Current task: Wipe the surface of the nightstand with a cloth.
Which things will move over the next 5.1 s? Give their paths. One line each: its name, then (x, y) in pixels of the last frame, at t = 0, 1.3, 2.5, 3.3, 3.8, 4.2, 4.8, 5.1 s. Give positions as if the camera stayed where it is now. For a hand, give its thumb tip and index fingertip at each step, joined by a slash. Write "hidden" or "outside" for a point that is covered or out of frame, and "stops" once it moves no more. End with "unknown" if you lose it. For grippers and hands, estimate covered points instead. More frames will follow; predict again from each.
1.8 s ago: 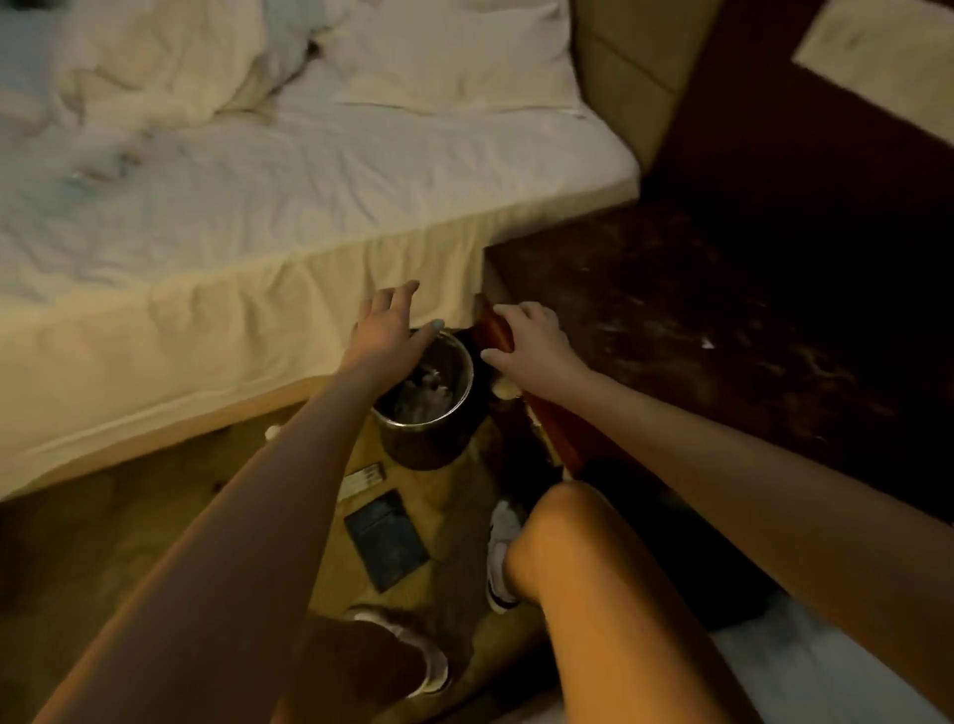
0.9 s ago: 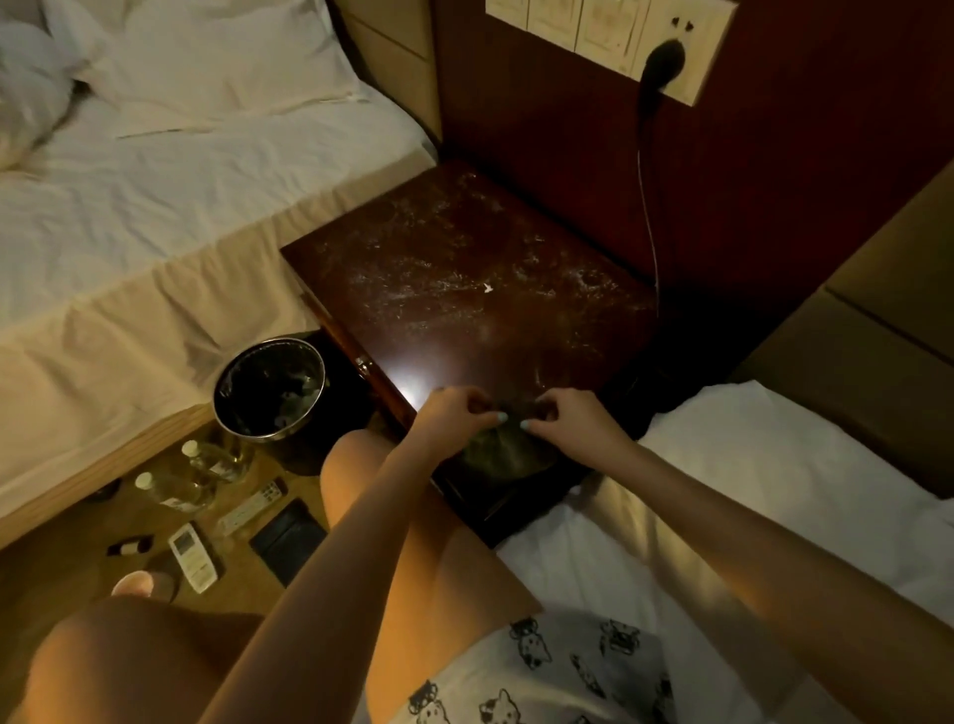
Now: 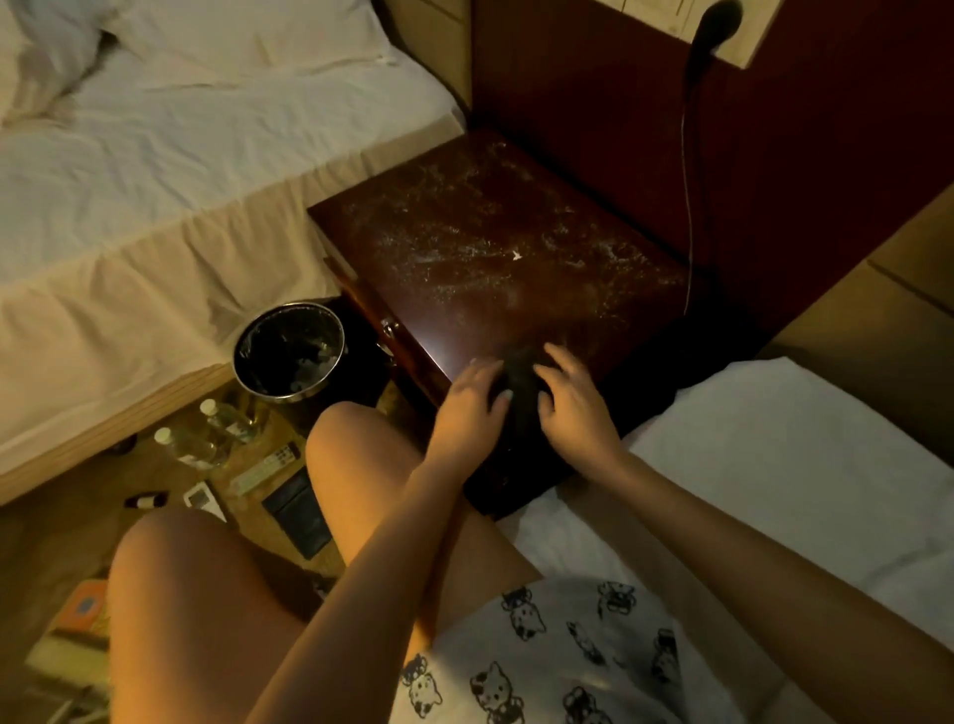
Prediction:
dark grey-green cloth: (520, 396) (657, 271) (502, 254) (357, 244) (421, 300) (492, 359) (479, 271) (445, 248)
left hand: (508, 388)/(502, 354) (667, 282)/(672, 250) (403, 246)/(398, 251) (292, 245)/(293, 232) (417, 321)/(421, 297) (486, 381)/(493, 348) (471, 284)/(478, 255) (438, 262)/(442, 236)
right hand: (540, 388)/(537, 362) (677, 289)/(686, 251) (510, 263)/(518, 227) (369, 250)/(372, 216) (417, 327)/(427, 280) (489, 389)/(500, 331) (487, 280)/(492, 244) (453, 252)/(452, 223)

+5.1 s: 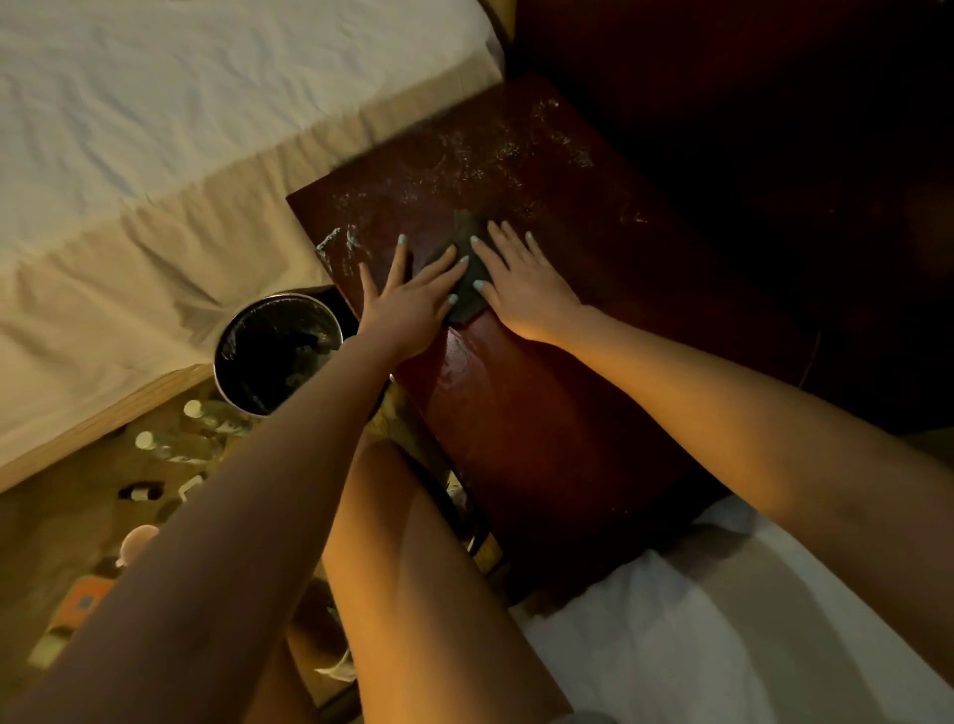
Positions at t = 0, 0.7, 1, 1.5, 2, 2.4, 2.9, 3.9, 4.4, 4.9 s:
dark grey-green cloth: (468, 272) (449, 424) (469, 525) (594, 473) (650, 438) (706, 325) (618, 177) (504, 129) (499, 130) (435, 164)
left hand: (458, 295)/(465, 254) (352, 393)/(363, 358) (380, 424)/(386, 391) (496, 468)/(500, 435) (632, 461)/(633, 404) (695, 344)/(698, 295) (611, 186)/(613, 145) (485, 126)/(501, 114) (475, 105)/(496, 90) (395, 145)/(411, 136)
right hand: (478, 279)/(479, 234) (450, 441)/(445, 388) (476, 531)/(454, 492) (603, 490)/(583, 443) (650, 475)/(667, 424) (711, 348)/(720, 302) (622, 191)/(632, 150) (517, 105)/(506, 68) (517, 130)/(511, 91) (450, 154)/(426, 125)

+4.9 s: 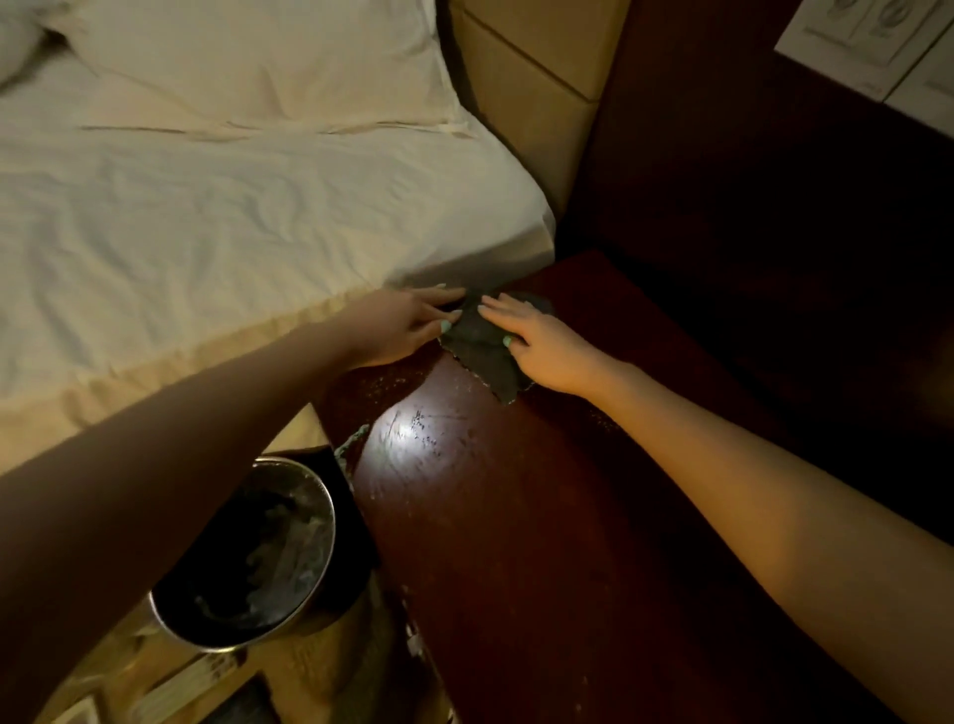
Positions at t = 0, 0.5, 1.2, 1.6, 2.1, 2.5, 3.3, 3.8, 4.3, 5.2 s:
dark grey-green cloth: (489, 343) (399, 392) (394, 492) (422, 514) (462, 570) outside (657, 368) (574, 331) (582, 364) (595, 596)
left hand: (445, 321)/(461, 309) (343, 382)/(364, 361) (357, 572)/(375, 562) (390, 537)/(388, 481) (433, 603)/(420, 529) outside/(574, 702) (622, 371)/(626, 350) (544, 321)/(549, 306) (554, 360)/(556, 345) (550, 588)/(560, 563)
right hand: (510, 335)/(481, 299) (428, 381)/(383, 355) (430, 471)/(370, 469) (435, 513)/(409, 445) (481, 576)/(439, 503) outside/(596, 683) (700, 378)/(676, 341) (612, 332)/(600, 306) (610, 369)/(594, 337) (647, 601)/(619, 545)

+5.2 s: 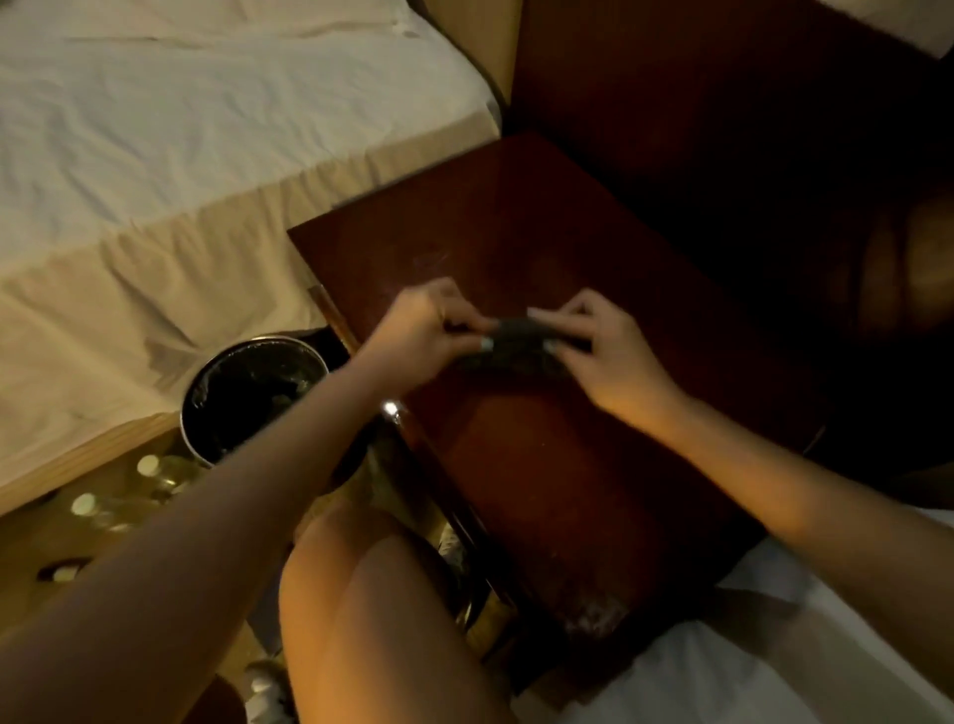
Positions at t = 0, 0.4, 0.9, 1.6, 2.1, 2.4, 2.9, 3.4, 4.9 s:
dark grey-green cloth: (514, 345) (432, 213) (437, 308) (567, 530) (631, 603) (561, 528) (599, 588) (702, 619) (88, 579)
left hand: (481, 339)/(488, 325) (407, 208)/(406, 192) (409, 309)/(409, 293) (539, 534)/(530, 508) (602, 608)/(587, 575) (529, 541)/(512, 517) (565, 604)/(549, 581) (653, 617)/(651, 585) outside
right hand: (551, 344)/(530, 308) (460, 201)/(444, 179) (466, 296)/(438, 277) (598, 509)/(559, 485) (665, 572)/(616, 551) (581, 500)/(547, 471) (616, 569)/(578, 541) (735, 613)/(700, 569) (58, 559)/(65, 525)

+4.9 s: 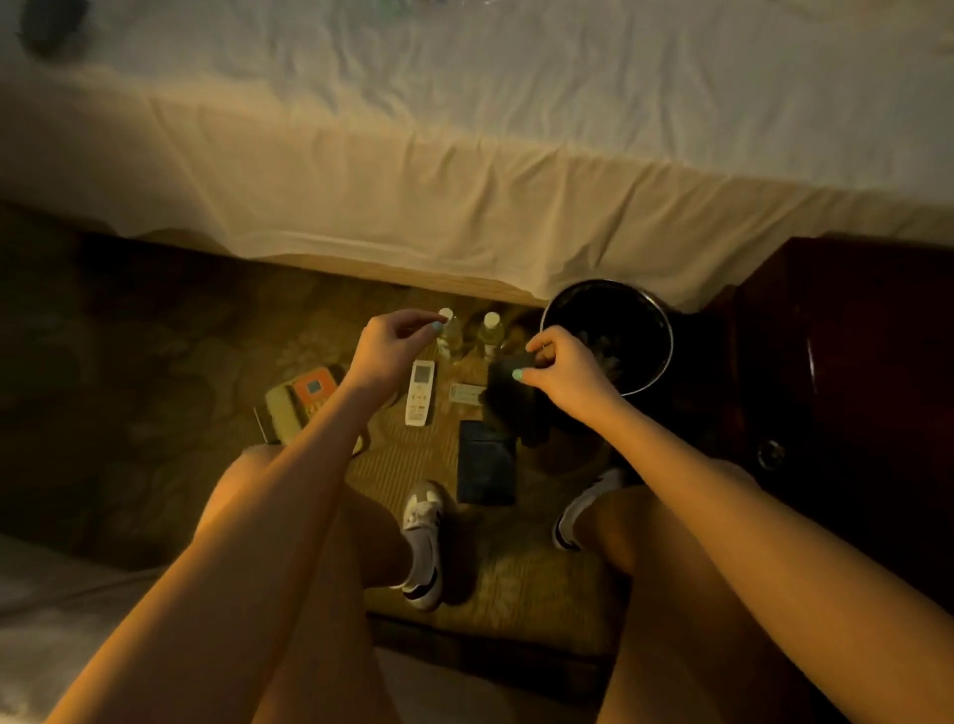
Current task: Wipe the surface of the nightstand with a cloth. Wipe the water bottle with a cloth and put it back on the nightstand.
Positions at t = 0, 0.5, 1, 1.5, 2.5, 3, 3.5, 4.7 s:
dark grey-green cloth: (514, 394) (489, 334) (499, 339) (509, 334) (572, 236) (561, 289) (587, 274) (591, 301)
clear water bottle with white cap: (449, 334) (449, 334) (451, 328) (457, 316) (521, 330) (500, 338) (525, 324) (520, 323)
left hand: (437, 325)/(444, 317) (444, 321)/(426, 305) (464, 336)/(444, 319) (471, 311)/(444, 295) (551, 286)/(562, 277) (549, 294)/(552, 288) (572, 308)/(570, 279) (560, 323)/(551, 289)
right hand: (514, 370)/(521, 350) (498, 319)/(497, 315) (504, 325)/(499, 318) (525, 303)/(520, 301) (555, 235)/(548, 229) (544, 243)/(551, 277) (589, 231)/(589, 263) (570, 231)/(569, 268)

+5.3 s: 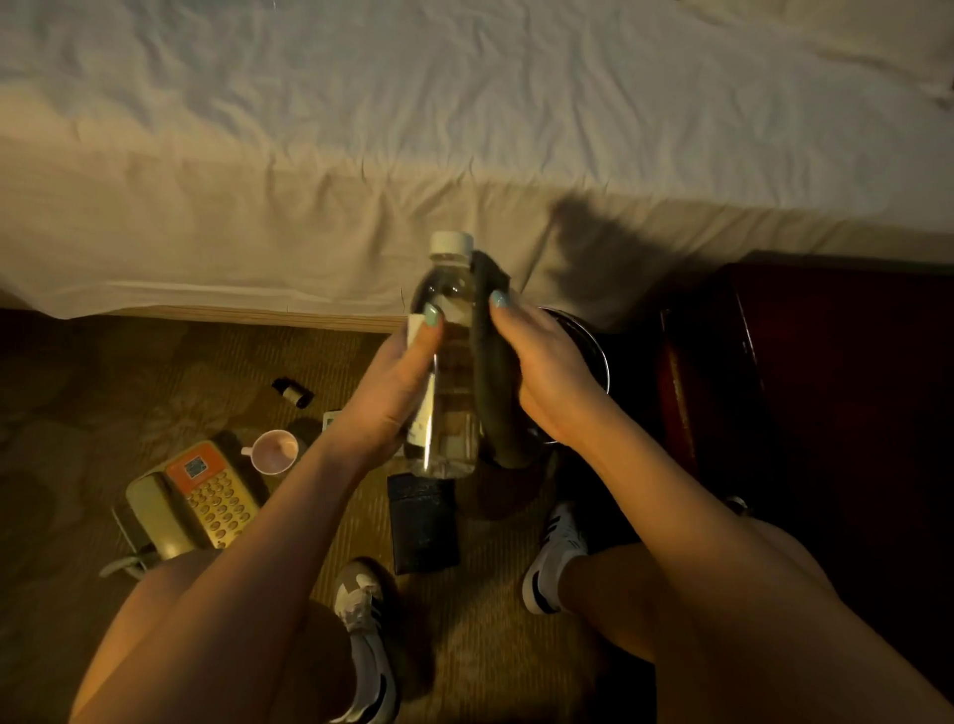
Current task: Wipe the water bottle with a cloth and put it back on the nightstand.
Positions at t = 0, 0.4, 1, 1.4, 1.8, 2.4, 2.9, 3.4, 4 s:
dark grey-green cloth: (501, 366) (499, 392) (538, 346) (462, 391) (442, 390) (500, 359) (481, 336) (475, 347) (466, 397)
clear water bottle with white cap: (444, 361) (457, 374) (507, 324) (446, 296) (425, 285) (479, 337) (462, 332) (448, 343) (413, 291)
left hand: (454, 313)/(480, 335) (470, 324)/(490, 319) (510, 378)/(503, 351) (432, 307)/(447, 301) (403, 283)/(433, 282) (472, 321)/(480, 286) (432, 282)/(451, 279) (457, 283)/(436, 276) (358, 232)/(402, 239)
right hand: (485, 299)/(460, 288) (453, 295)/(450, 288) (519, 239)/(502, 255) (464, 314)/(457, 305) (434, 319)/(421, 324) (518, 245)/(474, 257) (503, 234)/(457, 256) (480, 254)/(430, 277) (479, 300)/(441, 333)

